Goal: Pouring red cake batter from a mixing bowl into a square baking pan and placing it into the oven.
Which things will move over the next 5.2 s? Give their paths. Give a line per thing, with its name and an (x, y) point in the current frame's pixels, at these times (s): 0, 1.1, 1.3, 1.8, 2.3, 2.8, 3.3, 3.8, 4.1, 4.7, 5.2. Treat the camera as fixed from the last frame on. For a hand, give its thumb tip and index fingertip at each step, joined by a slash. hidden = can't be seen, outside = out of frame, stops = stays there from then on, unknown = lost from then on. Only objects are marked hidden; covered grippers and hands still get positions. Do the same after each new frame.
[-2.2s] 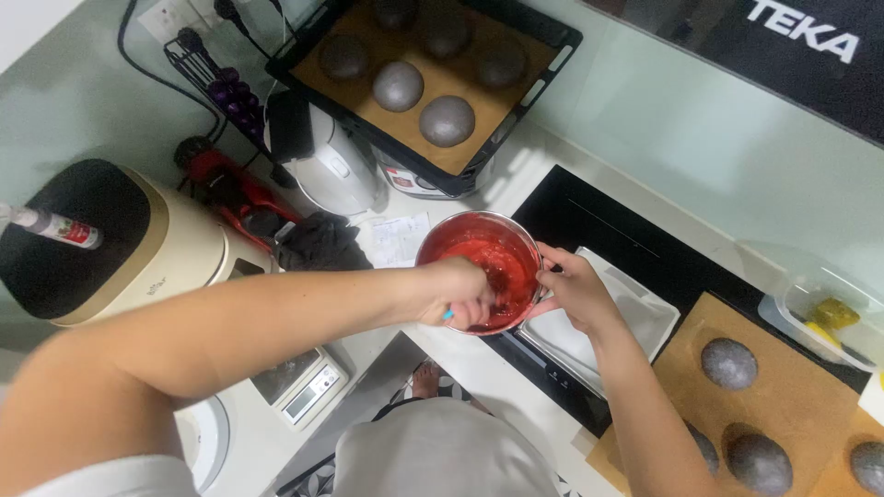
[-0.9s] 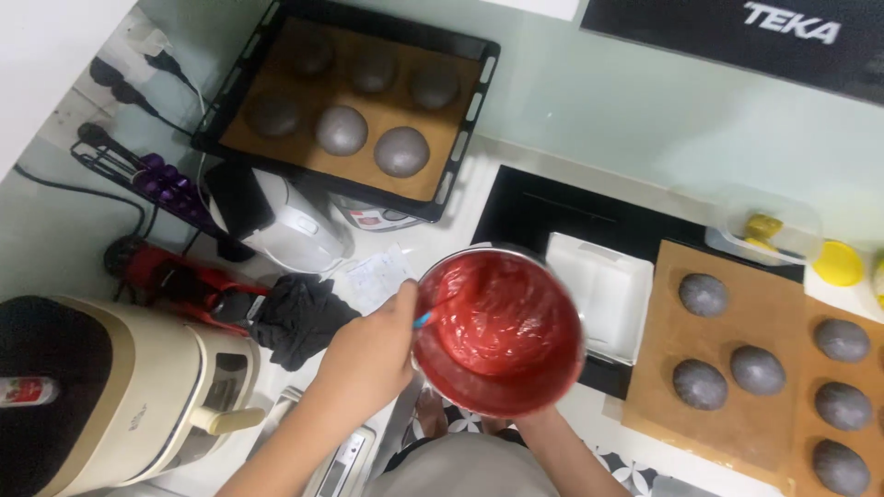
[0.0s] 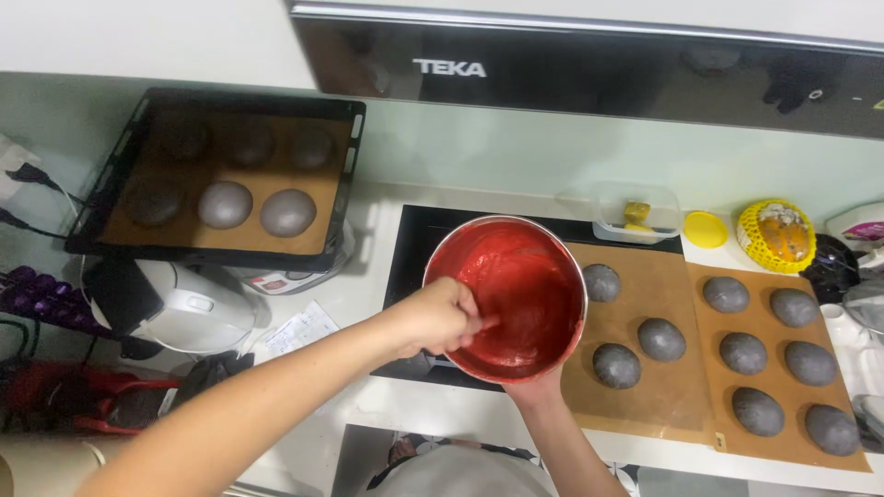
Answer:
stainless steel mixing bowl: (506, 298) (503, 275) (504, 270) (508, 269) (515, 264) (524, 248) (541, 250) (544, 246) (542, 247) (534, 236) (535, 228)
blue silicone spatula: (483, 324) (471, 274) (467, 285) (484, 284) (477, 237) (480, 239) (498, 242) (486, 228) (481, 237) (487, 238) (486, 248)
left hand: (477, 326)/(472, 328) (471, 283)/(465, 289) (449, 304)/(453, 299) (469, 320)/(473, 313) (457, 267)/(468, 242) (459, 268)/(458, 265) (477, 257)/(478, 251) (451, 266)/(468, 243) (452, 275)/(462, 242) (470, 262)/(477, 238) (470, 274)/(476, 259)
right hand: (573, 312)/(533, 283) (570, 279)/(529, 259) (572, 270)/(536, 256) (577, 274)/(539, 255) (587, 257)/(542, 238) (588, 265)/(550, 232) (607, 265)/(563, 232) (600, 249)/(564, 226) (616, 234)/(572, 214) (604, 217)/(558, 203) (608, 207)/(560, 193)

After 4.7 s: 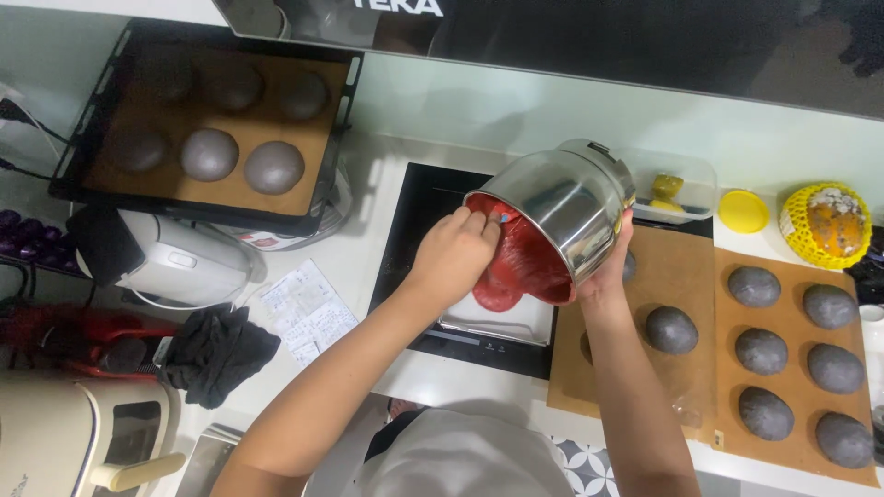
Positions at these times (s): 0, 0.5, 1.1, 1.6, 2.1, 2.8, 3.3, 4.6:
stainless steel mixing bowl: (552, 218) (555, 210) (557, 207) (573, 211) (574, 200) (592, 199) (586, 198) (546, 187)
blue silicone spatula: (501, 218) (500, 229) (466, 220) (508, 247) (526, 194) (544, 210) (539, 274) hidden
left hand: (480, 241)/(490, 216) (479, 255)/(487, 240) (441, 256)/(447, 220) (480, 266)/(491, 256) (503, 209)/(503, 200) (520, 235)/(521, 232) (510, 323)/(527, 281) (484, 239)/(489, 213)
right hand: (633, 206)/(583, 185) (638, 195)/(587, 174) (643, 183)/(595, 168) (664, 182)/(618, 164) (654, 180)/(607, 165) (623, 202)/(603, 182) (643, 210)/(616, 182) (634, 188)/(589, 162)

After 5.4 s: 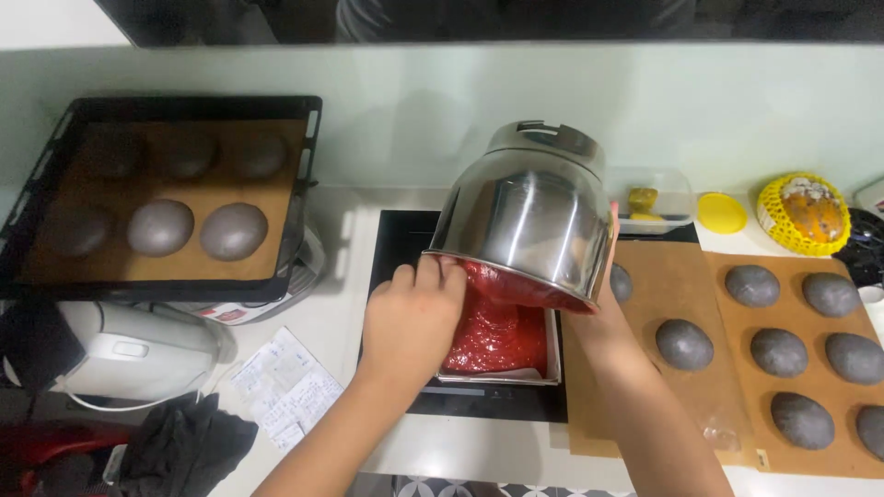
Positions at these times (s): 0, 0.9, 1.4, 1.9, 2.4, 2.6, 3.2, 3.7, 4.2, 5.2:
stainless steel mixing bowl: (525, 217) (527, 213) (530, 211) (523, 216) (521, 215) (524, 214) (516, 212) (527, 209) (542, 212) (545, 216)
blue silicone spatula: (447, 262) (457, 284) (462, 295) (450, 278) (462, 298) (467, 313) (444, 296) (490, 255) (468, 328) (523, 219)
left hand: (439, 295)/(443, 269) (468, 286)/(477, 268) (436, 318)/(440, 319) (417, 307)/(429, 284) (437, 320)/(438, 322) (443, 333)/(444, 337) (424, 312)/(428, 308) (450, 304)/(461, 279) (435, 400)/(445, 355) (488, 254)/(486, 242)
right hand: (614, 206)/(562, 194) (615, 204)/(575, 190) (621, 200)/(567, 184) (615, 206)/(548, 194) (612, 208)/(559, 192) (612, 209)/(566, 192) (602, 197)/(546, 186) (608, 217)/(548, 197) (623, 223)/(560, 190) (633, 218)/(562, 188)

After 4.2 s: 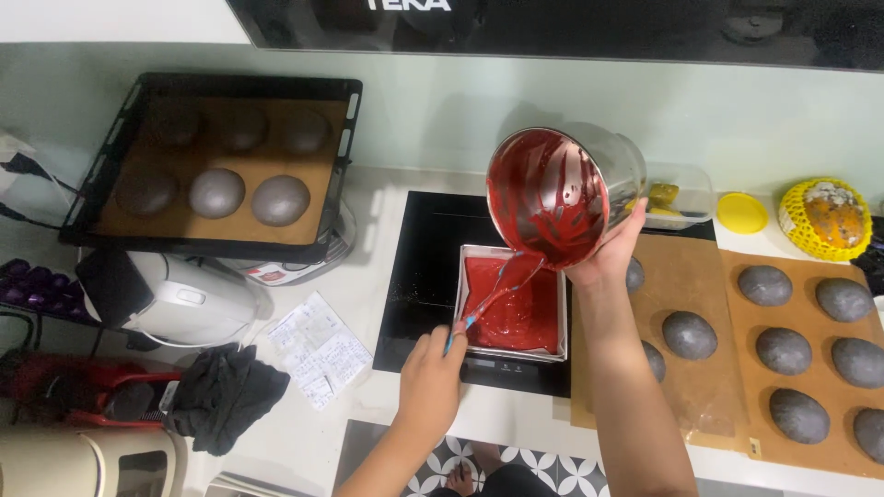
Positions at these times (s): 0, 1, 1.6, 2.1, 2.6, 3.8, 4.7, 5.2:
stainless steel mixing bowl: (564, 193) (566, 196) (552, 196) (553, 190) (552, 192) (581, 152) (622, 171) (588, 182)
blue silicone spatula: (485, 304) (542, 192) (476, 251) (497, 272) (503, 227) (517, 175) (530, 211) (518, 253)
left hand: (451, 371)/(461, 328) (506, 226)/(505, 214) (437, 284)/(454, 243) (455, 315)/(469, 285) (479, 263)/(493, 230) (497, 199)/(499, 195) (527, 220)/(528, 233) (522, 300)/(522, 286)
right hand: (646, 205)/(583, 171) (656, 199)/(585, 168) (653, 186)/(577, 166) (652, 180)/(588, 163) (652, 179)/(583, 164) (649, 197)/(604, 169) (615, 244)/(593, 225) (600, 258)/(581, 244)

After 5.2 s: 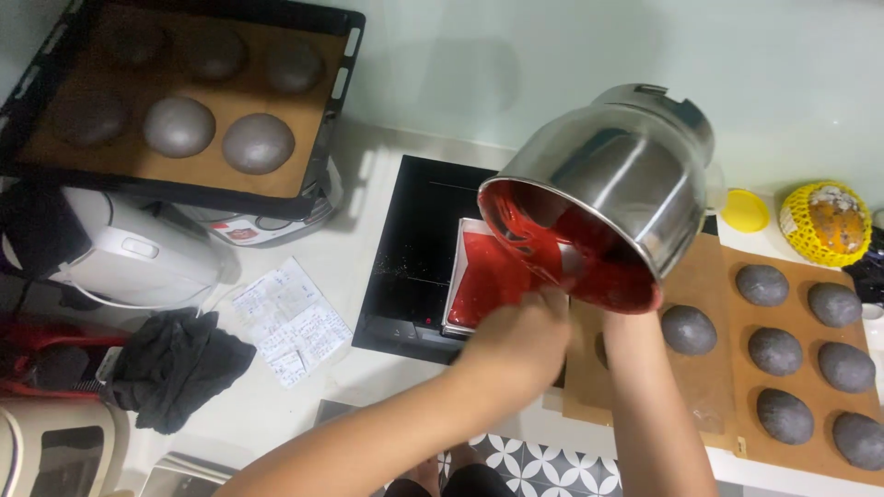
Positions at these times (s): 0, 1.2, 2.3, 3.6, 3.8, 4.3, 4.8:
stainless steel mixing bowl: (601, 196) (605, 179) (584, 192) (587, 204) (595, 209) (598, 198) (567, 197)
blue silicone spatula: (541, 273) (633, 288) (496, 204) (584, 324) (564, 311) (514, 249) (481, 235)
left hand: (544, 328)/(543, 311) (603, 365)/(610, 316) (467, 234)/(467, 212) (570, 359)/(568, 329) (533, 374)/(540, 362) (490, 281)/(482, 266) (457, 272)/(452, 265)
right hand: (605, 278)/(585, 260) (607, 217)/(593, 208) (648, 204)/(623, 189) (689, 220)/(638, 185) (701, 227)/(653, 184) (658, 229)/(619, 202) (608, 258)/(586, 249)

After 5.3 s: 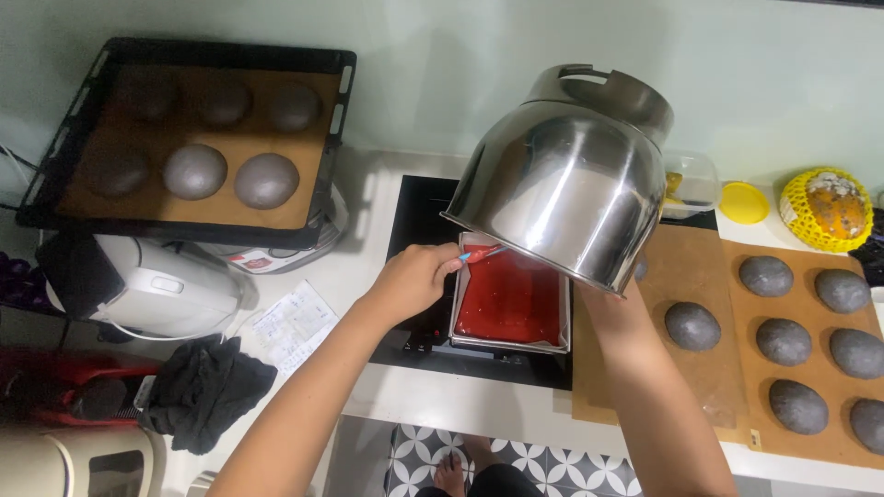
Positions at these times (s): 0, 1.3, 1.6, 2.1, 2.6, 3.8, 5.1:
blue silicone spatula: (479, 255) (493, 275) (514, 276) (486, 241) (511, 287) (488, 282) (513, 285)
left hand: (459, 260)/(463, 257) (442, 303)/(445, 292) (475, 339)/(476, 293) (444, 303)/(452, 246) (480, 311)/(495, 300) (433, 339)/(446, 293) (482, 315)/(490, 306)
right hand: (622, 215)/(587, 203) (641, 202)/(587, 173) (647, 213)/(588, 182) (661, 210)/(602, 173) (660, 200)/(604, 172) (639, 210)/(597, 175) (650, 191)/(595, 166)

